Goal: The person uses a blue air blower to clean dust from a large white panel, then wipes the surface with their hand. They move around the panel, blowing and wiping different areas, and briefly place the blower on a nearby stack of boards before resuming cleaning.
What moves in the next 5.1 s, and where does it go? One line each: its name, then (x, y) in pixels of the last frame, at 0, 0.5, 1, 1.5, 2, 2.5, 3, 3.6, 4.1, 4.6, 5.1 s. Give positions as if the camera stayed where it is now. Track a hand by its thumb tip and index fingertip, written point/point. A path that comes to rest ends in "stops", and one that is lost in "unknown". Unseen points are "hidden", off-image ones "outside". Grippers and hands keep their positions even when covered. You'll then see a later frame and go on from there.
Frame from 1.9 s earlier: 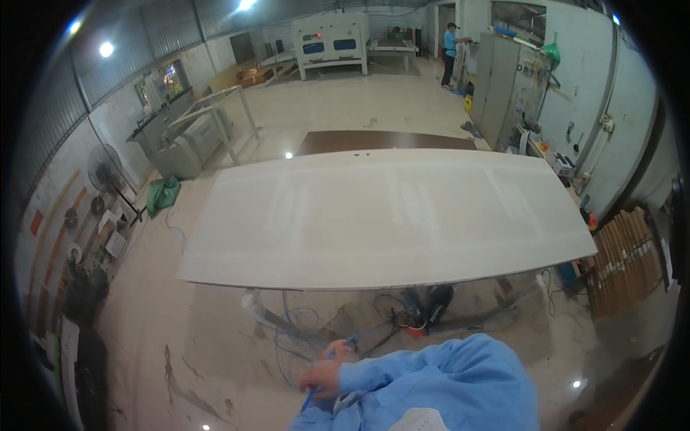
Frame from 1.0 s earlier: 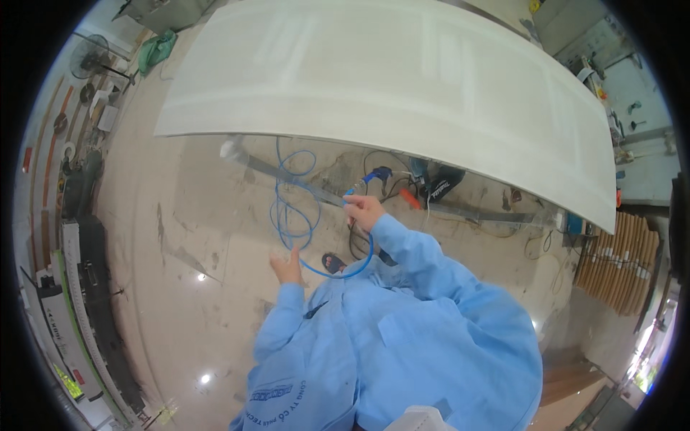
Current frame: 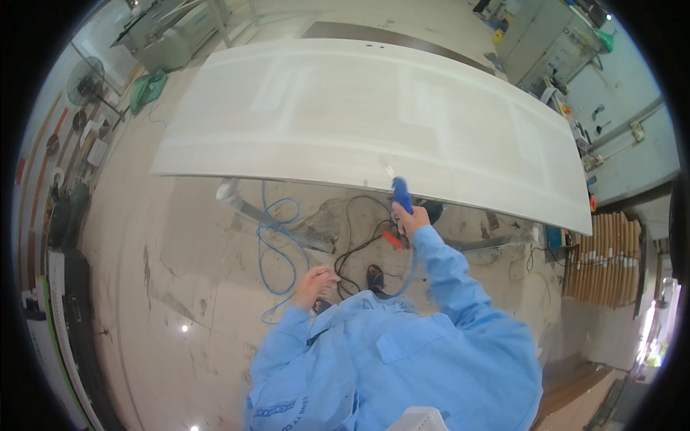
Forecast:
blue air blow gun: (401, 195) (461, 279) (460, 225) (311, 178) (242, 173) (184, 174) (179, 166) (163, 181) (168, 155) (192, 112) (206, 157)
blue air hose: (405, 286) (416, 287) (417, 254) (307, 263) (229, 246) (210, 230) (190, 230) (160, 235) (160, 217) (166, 169) (167, 185)
left hand: (327, 277)/(331, 270) (360, 298)/(362, 286) (371, 297)/(372, 287) (272, 350)/(275, 348) (256, 372)/(260, 372) (208, 349)/(213, 349) (173, 316)/(180, 318) (143, 303)/(149, 305) (134, 258)/(139, 260) (125, 226)/(129, 230) (140, 147)/(143, 150)
right hand: (398, 202)/(399, 215) (474, 289)/(475, 285) (462, 243)/(469, 239) (307, 188)/(329, 191) (235, 181)/(258, 186) (178, 181)/(197, 183) (174, 172)/(191, 177) (156, 185)/(170, 193) (161, 159)/(172, 168) (184, 114)/(193, 126) (201, 149)/(203, 170)

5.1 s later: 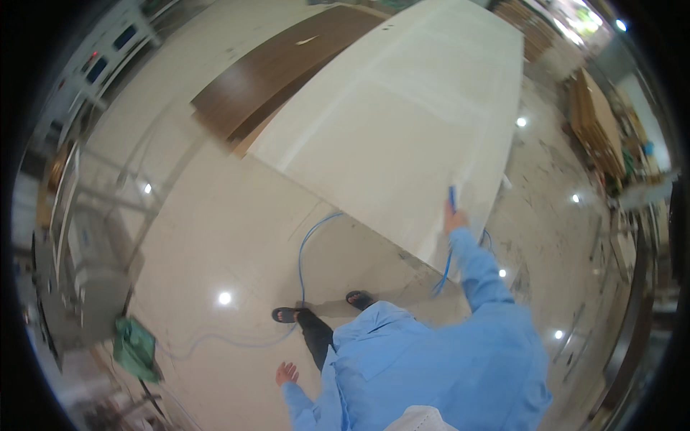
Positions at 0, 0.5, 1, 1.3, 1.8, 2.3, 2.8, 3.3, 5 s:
blue air blow gun: (452, 198) (405, 262) (339, 166) (309, 157) (271, 190) (238, 174) (315, 108) (460, 126) (392, 43)
blue air hose: (442, 280) (284, 233) (324, 243) (352, 234) (307, 225) (229, 163) (256, 144) (302, 154) (333, 30)
left hand: (280, 364)/(283, 362) (224, 293)/(227, 295) (255, 206)/(255, 185) (265, 178)/(267, 156) (289, 150)/(293, 137) (286, 148)/(301, 138) (288, 129)/(296, 133) (233, 98)/(231, 98) (325, 24)/(327, 27)
right hand: (445, 200)/(449, 217) (394, 260)/(399, 273) (322, 171)/(331, 192) (300, 158)/(310, 177) (258, 191)/(267, 205) (228, 172)/(218, 185) (314, 104)/(300, 116) (459, 117)/(440, 134) (386, 41)/(376, 51)

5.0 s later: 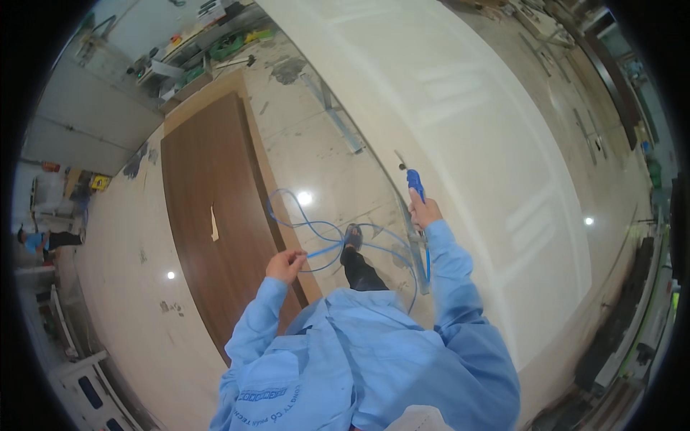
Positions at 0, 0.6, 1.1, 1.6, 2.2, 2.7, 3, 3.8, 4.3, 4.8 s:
blue air blow gun: (415, 184) (473, 171) (457, 113) (446, 166) (485, 199) (498, 118) (470, 80) (398, 66) (351, 57) (379, 29)
blue air hose: (323, 250) (353, 220) (302, 173) (305, 148) (344, 128) (336, 132) (323, 148) (290, 133) (266, 109) (259, 111)
left hand: (303, 258)/(305, 254) (347, 211)/(343, 202) (286, 171)/(285, 168) (284, 143)/(285, 141) (336, 127)/(352, 106) (330, 131)/(334, 113) (311, 143)/(309, 136) (280, 131)/(277, 133) (248, 115)/(245, 123) (236, 118)/(233, 125)
right hand: (414, 194)/(413, 216) (465, 171)/(456, 190) (453, 113)/(452, 134) (430, 161)/(425, 188) (482, 201)/(472, 220) (478, 106)/(479, 129) (463, 76)/(467, 95) (378, 70)/(386, 88) (346, 57)/(363, 72) (369, 29)/(379, 45)

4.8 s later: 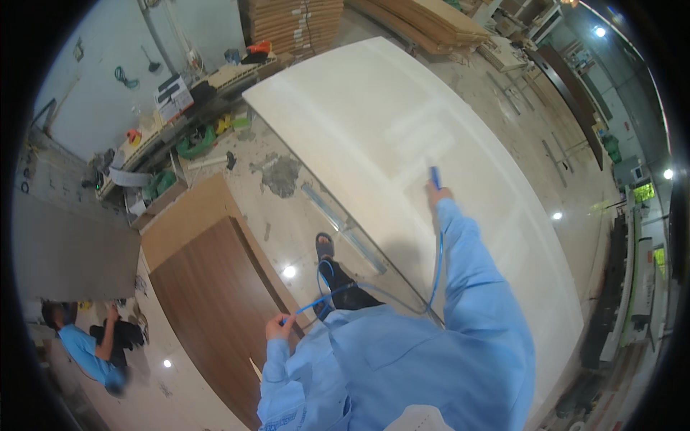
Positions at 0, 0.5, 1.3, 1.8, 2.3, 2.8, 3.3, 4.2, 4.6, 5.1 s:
blue air blow gun: (434, 177) (442, 130) (378, 66) (330, 79) (303, 128) (350, 152) (368, 198) (232, 114) (201, 77) (219, 51)
blue air hose: (318, 302) (293, 250) (267, 230) (260, 206) (277, 164) (289, 172) (310, 234) (260, 164) (224, 159) (212, 130)
left hand: (295, 316)/(291, 321) (264, 257)/(259, 263) (244, 233)/(237, 243) (241, 208)/(239, 216) (269, 151)/(262, 139) (273, 155)/(267, 140) (260, 219)/(257, 224) (250, 162)/(249, 170) (203, 177)/(205, 182) (189, 152)/(190, 157)
right hand: (427, 182)/(433, 195) (427, 134)/(437, 147) (367, 67)/(373, 80) (322, 87)/(334, 99) (304, 124)/(319, 133) (344, 159)/(355, 173) (359, 209)/(368, 223) (227, 118)/(244, 124) (201, 77)/(215, 83) (217, 52)/(226, 65)

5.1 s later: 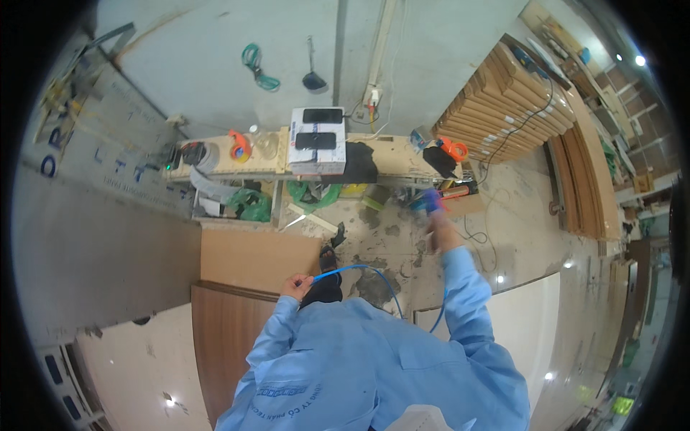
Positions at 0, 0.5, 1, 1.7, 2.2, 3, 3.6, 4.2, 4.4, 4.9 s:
blue air blow gun: (432, 203) (442, 196) (496, 219) (508, 75) (545, 66) (530, 40) (560, 62) (562, 122) (553, 115) (537, 129)
blue air hose: (350, 267) (354, 211) (411, 228) (411, 156) (423, 163) (430, 162) (424, 159) (434, 166) (444, 171) (445, 163)
left hand: (311, 278)/(309, 281) (313, 236)/(312, 242) (347, 211)/(341, 218) (374, 181)/(370, 192) (385, 178)/(382, 189) (399, 166)/(394, 176) (396, 168)/(393, 179) (396, 172)/(392, 181) (403, 169)/(399, 178) (397, 170)/(394, 180)
right hand: (431, 215)/(426, 235) (447, 197)/(453, 222) (493, 215)/(495, 238) (505, 73)/(509, 89) (538, 62)/(541, 76) (527, 38)/(530, 52) (553, 54)/(553, 69) (556, 114)/(558, 130) (546, 110)/(547, 125) (538, 126)/(537, 139)

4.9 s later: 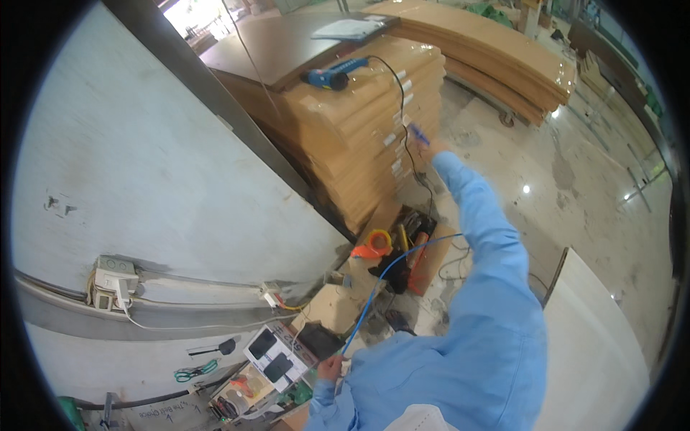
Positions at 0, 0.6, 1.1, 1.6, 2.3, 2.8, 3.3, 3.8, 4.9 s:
blue air blow gun: (418, 135) (428, 153) (461, 107) (377, 174) (414, 191) (470, 235) (421, 348) (492, 412) (548, 300)
blue air hose: (373, 291) (378, 332) (372, 312) (369, 324) (371, 339) (385, 329) (390, 373) (450, 351) (453, 415)
left hand: (340, 356)/(346, 360) (343, 364)/(346, 368) (338, 366)/(343, 371) (343, 361)/(345, 366) (343, 372)/(345, 378) (345, 378)/(347, 384) (368, 388)/(364, 385) (400, 401)/(401, 402) (404, 419)/(401, 417)
right hand: (415, 136)/(430, 141) (415, 162)/(428, 170) (445, 106)/(454, 130) (370, 187)/(389, 190) (405, 200)/(422, 205) (465, 228)/(478, 242) (423, 357)/(445, 351) (493, 412)/(497, 420) (537, 304)/(550, 315)

